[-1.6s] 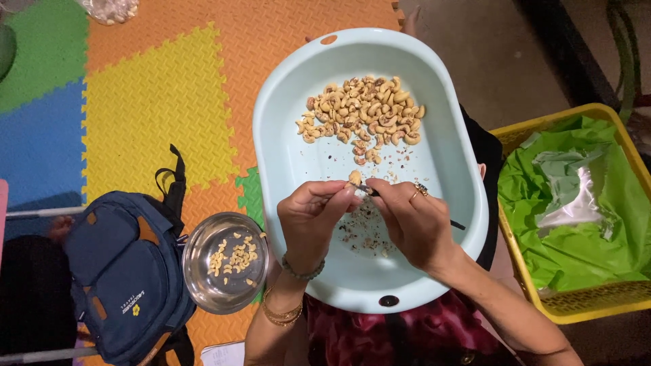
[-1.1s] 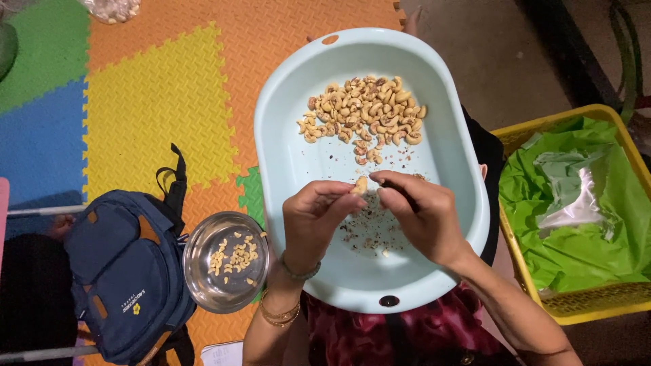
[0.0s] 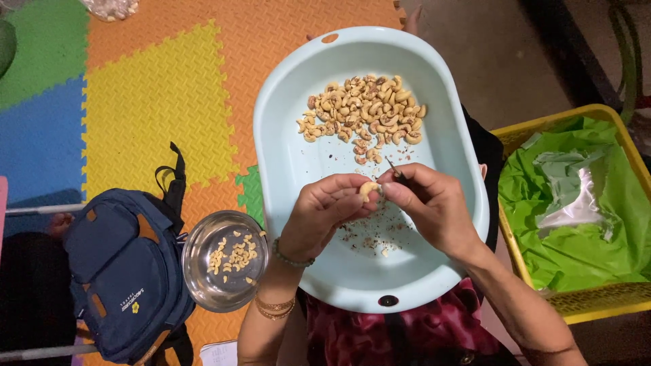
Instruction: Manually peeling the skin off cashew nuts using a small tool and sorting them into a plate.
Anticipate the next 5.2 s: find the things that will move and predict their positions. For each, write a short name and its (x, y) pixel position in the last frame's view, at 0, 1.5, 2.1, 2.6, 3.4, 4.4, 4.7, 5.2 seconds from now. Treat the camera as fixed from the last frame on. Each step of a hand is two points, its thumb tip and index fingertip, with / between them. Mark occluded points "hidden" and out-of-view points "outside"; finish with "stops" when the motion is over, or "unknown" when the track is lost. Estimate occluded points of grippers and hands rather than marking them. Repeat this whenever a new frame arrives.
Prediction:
small black-handled peeling knife: (404, 181) (401, 203) (408, 208) (410, 207) (415, 199) (412, 202) (418, 200) (407, 199)
cashew nut: (368, 189) (358, 183) (354, 186) (349, 190) (350, 191) (351, 189) stops
left hand: (360, 199)/(369, 180) (345, 186)/(355, 174) (341, 189)/(353, 175) (339, 194)/(349, 179) (339, 195)/(348, 180) (341, 194)/(349, 176) stops
right hand: (382, 184)/(378, 180) (381, 196)/(370, 190) (376, 202)/(363, 197) (375, 203)/(368, 197) (377, 198)/(370, 192) (375, 199)/(370, 191) (378, 195)/(369, 186) (383, 192)/(372, 185)

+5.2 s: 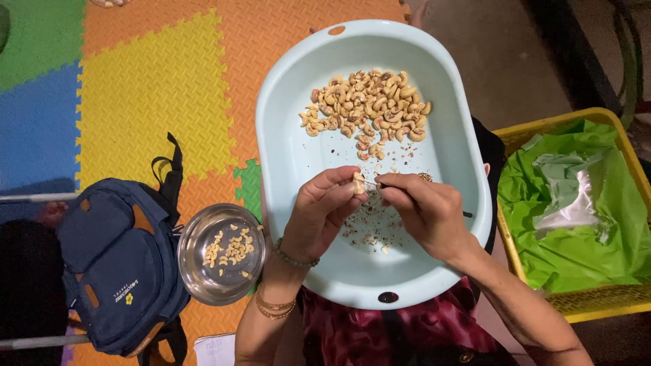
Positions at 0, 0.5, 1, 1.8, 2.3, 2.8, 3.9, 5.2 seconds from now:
cashew nut: (358, 183) (358, 182) (356, 187) (356, 185) (356, 185) (355, 185) (357, 191) (351, 201)
left hand: (349, 188)/(357, 171) (347, 188)/(355, 170) (345, 192)/(353, 173) (347, 193)/(353, 175) (346, 191)/(353, 176) (346, 189)/(354, 176) (344, 195)/(355, 183) (351, 206)/(355, 187)
right hand: (389, 190)/(378, 183) (388, 191)/(379, 182) (380, 192)/(373, 186) (381, 193)/(375, 189) (390, 185)/(385, 181) (381, 191)/(373, 184) (383, 201)/(374, 195) (382, 196)/(378, 189)

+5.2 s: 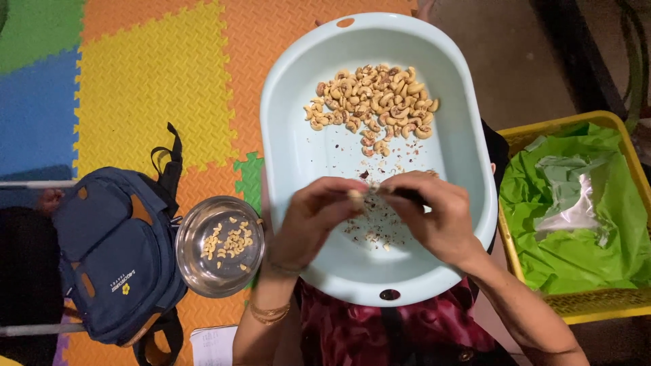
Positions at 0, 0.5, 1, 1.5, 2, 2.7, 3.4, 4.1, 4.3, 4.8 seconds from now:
small black-handled peeling knife: (409, 194) (441, 185) (442, 185) (430, 154) (418, 163) (420, 172) (407, 186) (425, 194) (428, 192) (430, 191)
cashew nut: hidden hidden hidden (317, 113) (374, 147) (375, 177) (364, 178) (359, 176) stops
left hand: (356, 202)/(360, 183) (255, 222)/(245, 220) (325, 137)/(320, 120) (322, 131)/(330, 135) (365, 159)/(368, 138) (376, 189)/(379, 155) (368, 196)/(371, 161) (360, 194)/(363, 159) (360, 192)/(362, 160) (359, 195)/(359, 164)
right hand: (387, 192)/(384, 185) (428, 174)/(426, 163) (426, 176)/(425, 165) (416, 162)/(416, 149) (383, 162)/(390, 133) (381, 168)/(383, 158) (391, 186)/(375, 177) (388, 189)/(378, 180) stops

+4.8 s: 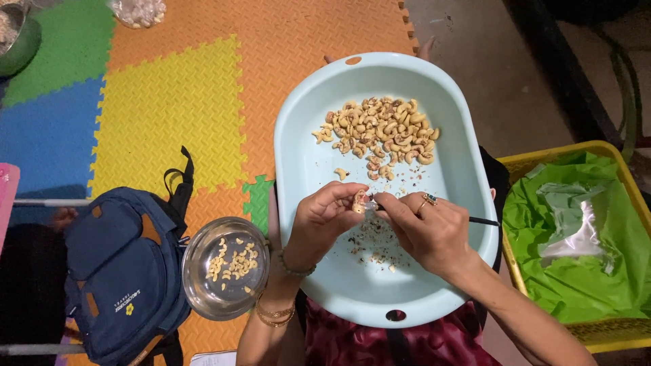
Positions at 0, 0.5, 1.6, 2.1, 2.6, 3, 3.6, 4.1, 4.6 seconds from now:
small black-handled peeling knife: (429, 213) (419, 215) (425, 216) (430, 216) (416, 213) (413, 217) (416, 219) (424, 220) (426, 219)
left hand: (362, 217)/(363, 188) (360, 216)/(360, 187) (357, 226)/(361, 201) (361, 227)/(363, 200) (361, 219)/(359, 187) (364, 222)/(360, 196) (364, 224)/(364, 198) (354, 217)/(354, 188) (355, 217)/(355, 190)

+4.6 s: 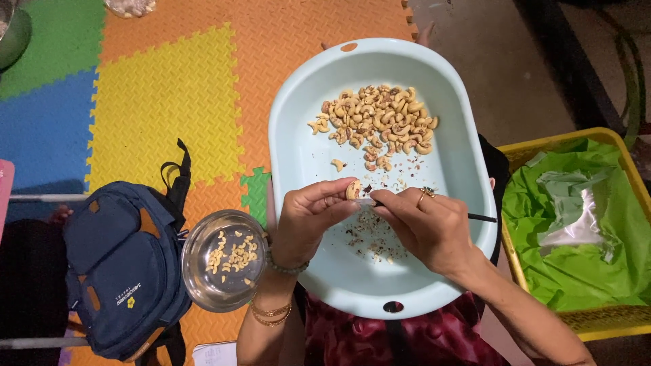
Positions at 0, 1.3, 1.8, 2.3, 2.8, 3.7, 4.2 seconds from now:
cashew nut: (352, 190) (348, 189) (346, 192) (353, 191) (360, 202) (354, 189) (354, 190)
right hand: (383, 208)/(378, 202) (376, 203)/(372, 198) (386, 193)/(382, 185) (381, 203)/(373, 198) (385, 192)/(381, 186) (388, 205)/(379, 197) (383, 204)/(379, 199)

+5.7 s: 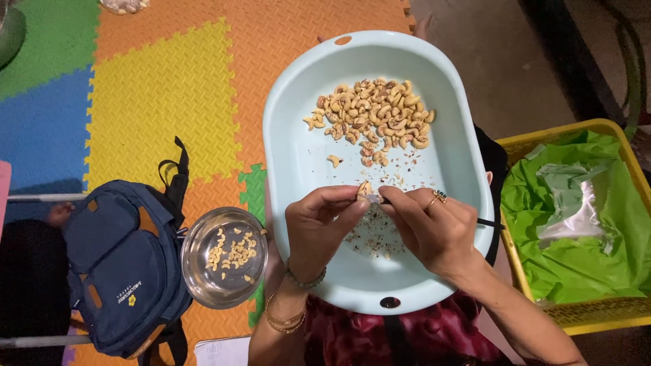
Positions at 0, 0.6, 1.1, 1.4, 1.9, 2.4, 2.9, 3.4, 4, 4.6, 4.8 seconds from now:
small black-handled peeling knife: (428, 211) (435, 207) (433, 216) (435, 212) (416, 204) (427, 214) (428, 215) (423, 210) (418, 195) (414, 184) (421, 182)
cashew nut: (364, 190) (369, 199) (366, 192) (371, 199) (377, 200) (367, 193) (365, 196) (365, 198) (379, 202) stops
left hand: (363, 208)/(355, 192) (371, 214)/(359, 198) (367, 208)/(356, 194) (372, 213)/(363, 200) (378, 214)/(371, 195) (365, 208)/(362, 189) (363, 209)/(360, 192) (362, 206)/(362, 186) (374, 210)/(383, 192) (379, 215)/(383, 182) (381, 218)/(383, 185)
right hand: (391, 204)/(385, 198) (398, 196)/(392, 193) (394, 205)/(388, 199) (393, 199)/(387, 192) (379, 203)/(378, 190) (394, 206)/(388, 197) (388, 203)/(384, 196) (396, 202)/(386, 196) (385, 197)/(392, 190) (378, 189)/(385, 186) (389, 184)/(389, 180)

